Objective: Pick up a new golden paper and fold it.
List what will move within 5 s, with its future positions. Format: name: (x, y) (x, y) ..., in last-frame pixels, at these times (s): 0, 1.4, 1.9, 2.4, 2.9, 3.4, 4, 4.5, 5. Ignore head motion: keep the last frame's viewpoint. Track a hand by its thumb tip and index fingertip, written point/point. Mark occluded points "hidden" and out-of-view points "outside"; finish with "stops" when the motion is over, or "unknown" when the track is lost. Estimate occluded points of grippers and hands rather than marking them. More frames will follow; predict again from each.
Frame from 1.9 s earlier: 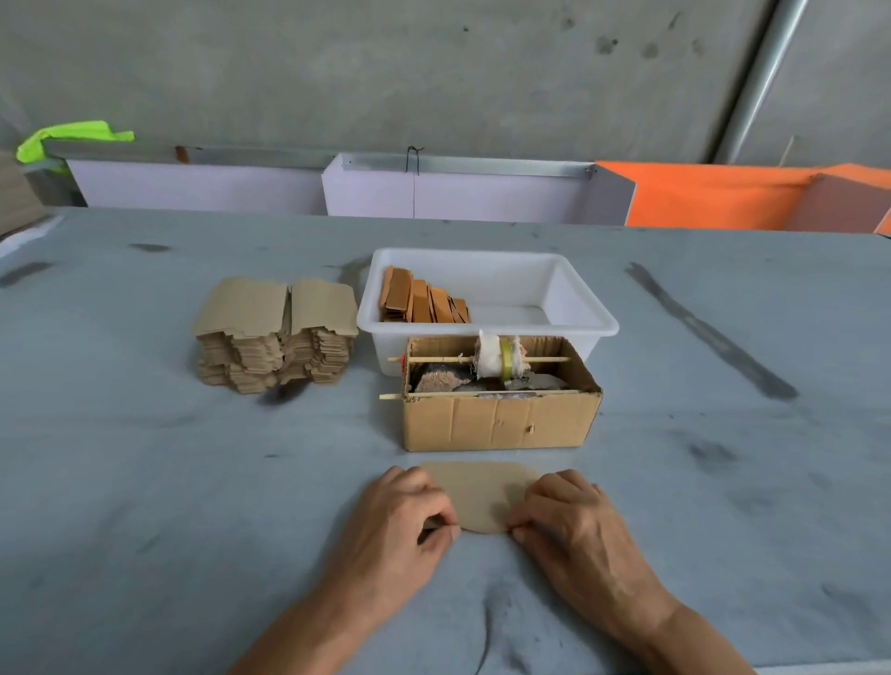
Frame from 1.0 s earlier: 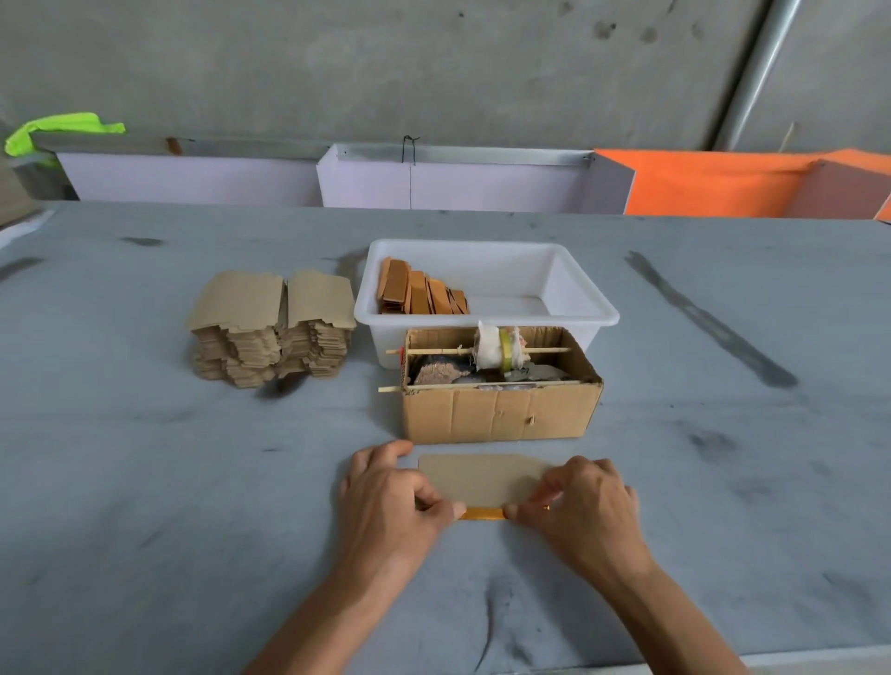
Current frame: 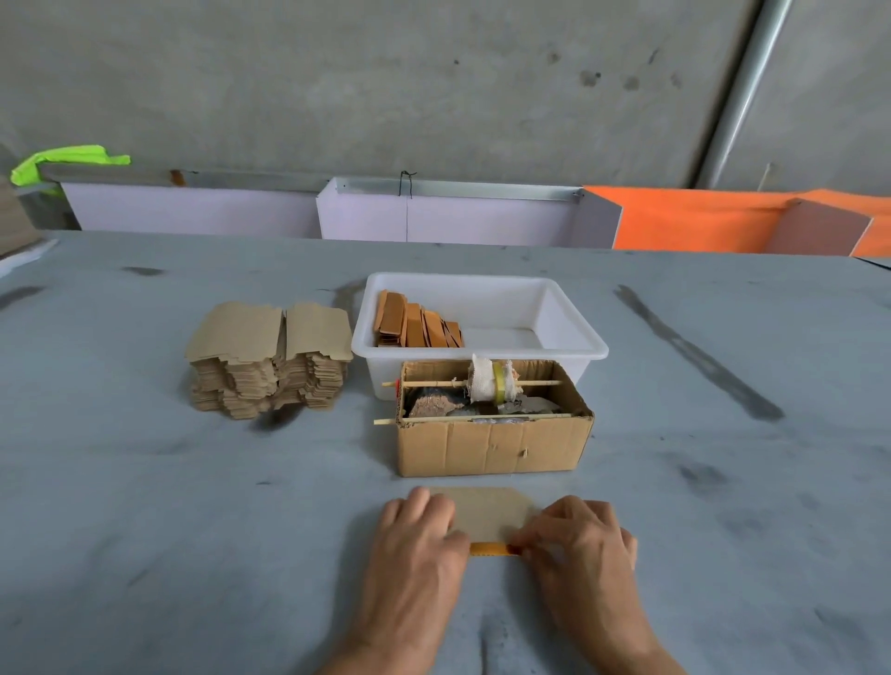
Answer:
golden paper box blank with brown back: (476, 519) (474, 518) (472, 531) (470, 539) stops
left hand: (453, 557)/(445, 573) (404, 571)/(420, 537) (459, 506)/(437, 477) (462, 516)/(439, 485) (456, 511)/(459, 493) (446, 492)/(454, 490) (430, 498)/(445, 506) (430, 553)/(429, 552) (441, 516)/(456, 505)
right hand: (518, 550)/(499, 543) (534, 512)/(514, 509) (501, 502)/(501, 486) (504, 504)/(503, 500) (508, 493)/(482, 480) (498, 493)/(487, 502) (505, 519)/(500, 525) (517, 537)/(515, 542) (502, 517)/(471, 504)

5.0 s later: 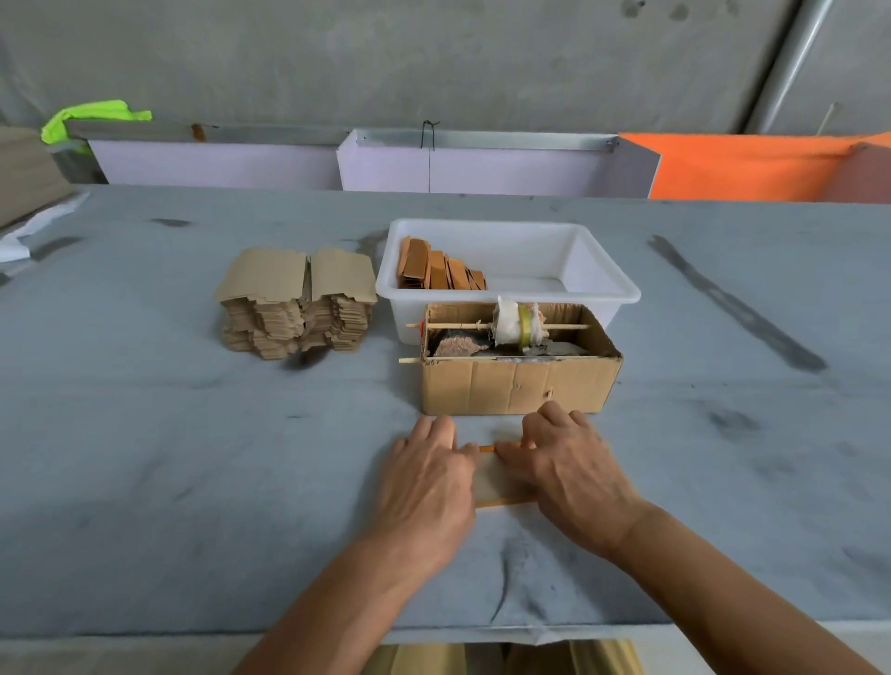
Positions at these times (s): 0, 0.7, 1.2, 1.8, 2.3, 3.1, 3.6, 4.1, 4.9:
golden paper box blank with brown back: (491, 475) (491, 474) (496, 449) (519, 398) (532, 392) (512, 403) (503, 404) (502, 411) (513, 422)
left hand: (465, 450)/(480, 442) (494, 486)/(454, 440) (499, 477)/(466, 429) (479, 397)/(470, 409) (490, 399)/(488, 406) (484, 411)/(479, 417) (481, 413)/(473, 421) (477, 418)/(448, 395) (490, 436)/(481, 421)
right hand: (525, 453)/(494, 442) (530, 463)/(521, 439) (546, 467)/(546, 469) (599, 402)/(603, 395) (580, 407)/(568, 418) (554, 427)/(563, 434) (549, 430)/(555, 430) (547, 431)/(583, 399) (535, 447)/(543, 443)

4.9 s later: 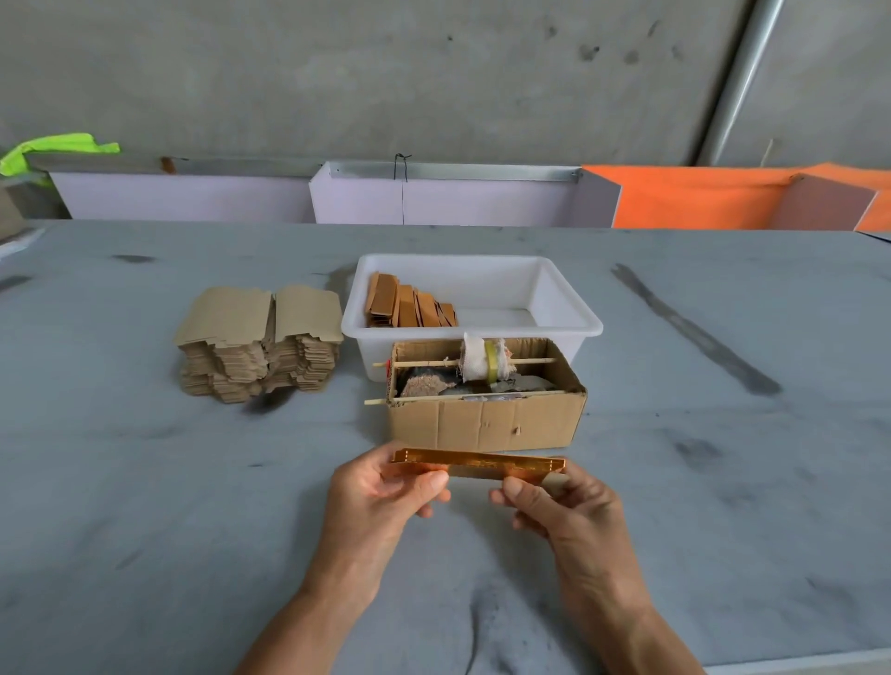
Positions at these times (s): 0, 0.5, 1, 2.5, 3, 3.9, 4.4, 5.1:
golden paper box blank with brown back: (479, 465) (482, 477) (480, 475) (469, 474) (473, 477) (477, 459) (466, 453) (453, 424)
left hand: (456, 480)/(446, 466) (443, 486)/(435, 469) (444, 471)/(442, 472) (464, 483)/(460, 462) (471, 472)/(468, 463) (472, 471)/(460, 469) (447, 446)/(448, 464) (452, 427)/(443, 433)
right hand: (501, 491)/(509, 485) (498, 511)/(516, 444) (497, 501)/(526, 432) (488, 485)/(493, 483) (489, 480)/(490, 485) (490, 478)/(497, 481) (500, 465)/(485, 469) (546, 371)/(532, 377)

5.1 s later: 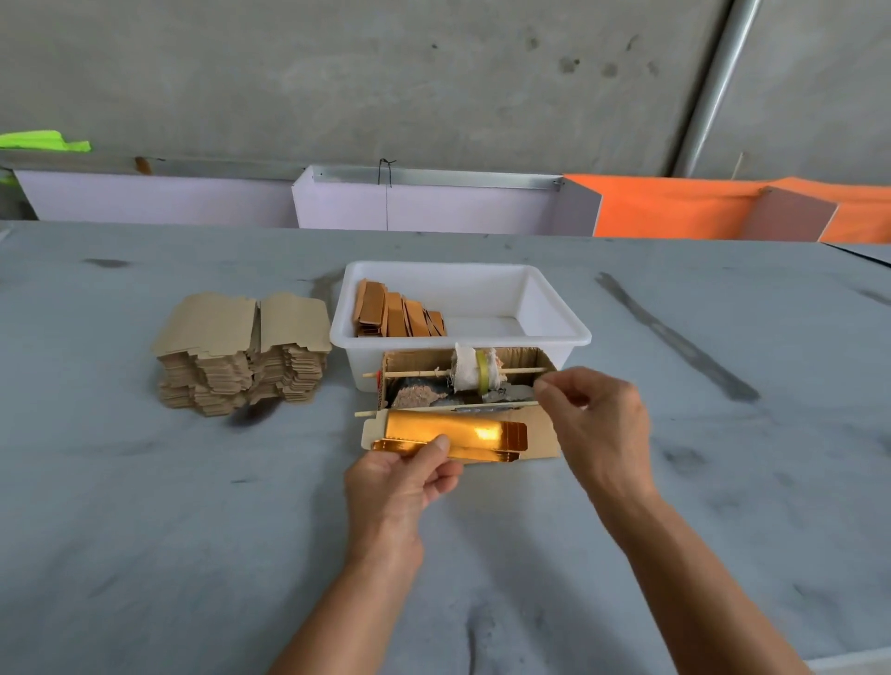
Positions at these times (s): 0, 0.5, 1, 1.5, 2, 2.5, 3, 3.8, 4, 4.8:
golden paper box blank with brown back: (447, 436) (445, 442) (447, 441) (448, 444) (448, 448) (450, 448) (451, 450) (448, 451) (450, 453) (459, 459)
left hand: (446, 439)/(437, 446) (448, 444)/(438, 450) (447, 445)/(437, 452) (448, 446)/(435, 451) (448, 449)/(438, 455) (449, 451)/(441, 456) (451, 453)/(443, 459) (449, 453)/(442, 463) (451, 457)/(448, 463) (469, 468)/(464, 465)
right hand: (540, 382)/(527, 389) (506, 380)/(513, 385) (478, 391)/(504, 382) (479, 392)/(508, 379) (484, 384)/(511, 376) (484, 387)/(508, 379) (498, 394)/(512, 381) (481, 387)/(509, 377) (495, 378)/(515, 366) (517, 387)/(499, 391)

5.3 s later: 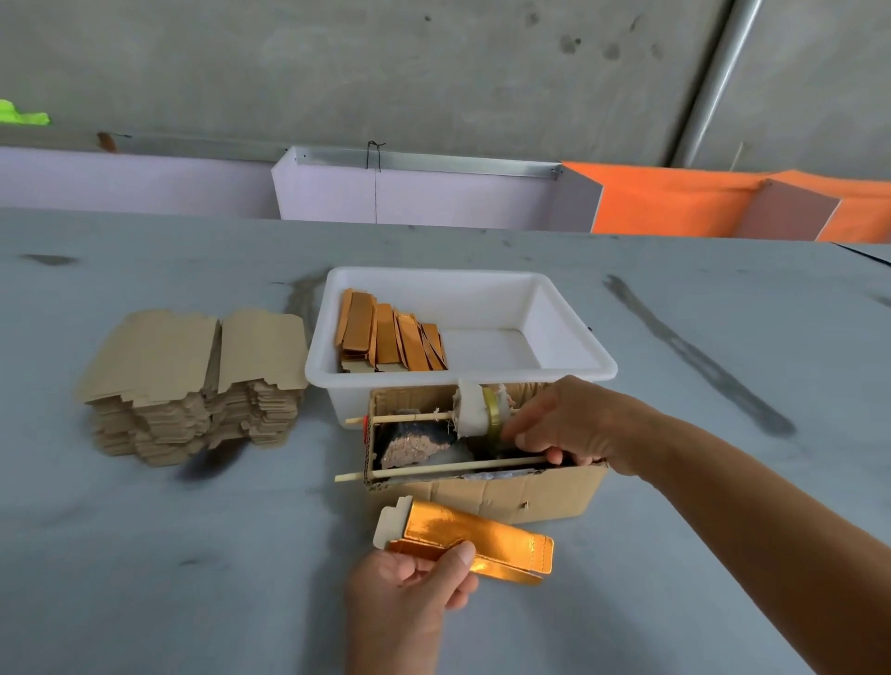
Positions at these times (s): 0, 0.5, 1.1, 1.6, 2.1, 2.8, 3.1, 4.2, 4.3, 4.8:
left hand: (470, 549)/(472, 577) (467, 547)/(468, 568) (470, 545)/(467, 563) (467, 545)/(464, 560) (467, 546)/(465, 558) (468, 545)/(465, 553) (466, 545)/(463, 553) (465, 544)/(466, 558) stops
right hand: (519, 441)/(500, 445) (518, 429)/(501, 428) (543, 405)/(530, 391) (535, 392)/(524, 401) (535, 398)/(517, 400) (501, 408)/(487, 377) (504, 411)/(503, 398) (485, 437)/(508, 420) (483, 438)/(504, 420) (490, 444)/(508, 424)

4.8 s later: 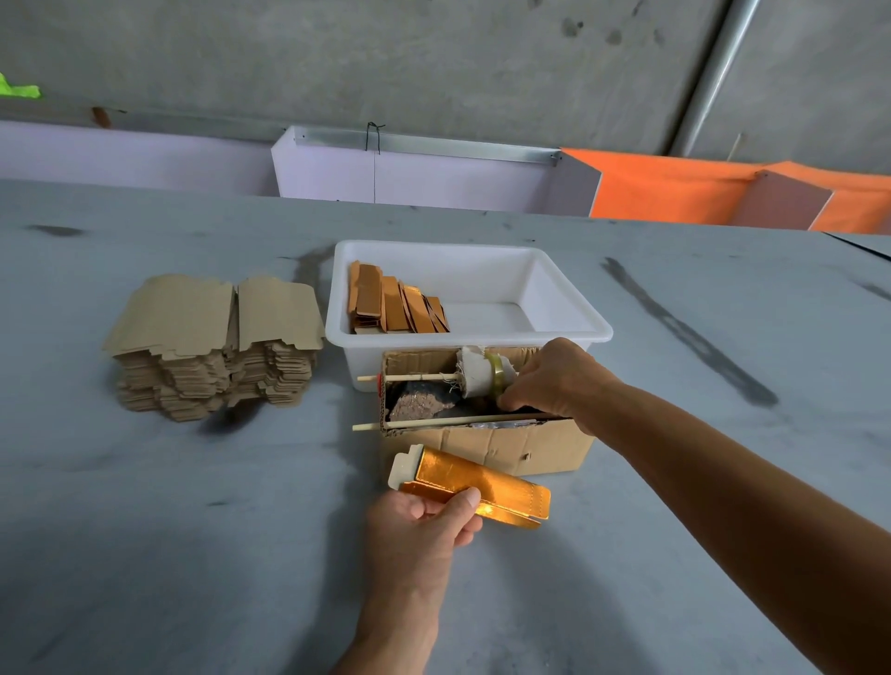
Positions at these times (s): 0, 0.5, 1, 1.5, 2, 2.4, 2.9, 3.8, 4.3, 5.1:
right hand: (495, 402)/(511, 385) (488, 402)/(510, 384) (504, 402)/(517, 388) (511, 409)/(521, 405) (489, 410)/(515, 399) (492, 411)/(515, 397) (504, 401)/(519, 392) (517, 381)/(495, 371) (520, 367)/(500, 347) (521, 375)/(503, 358)

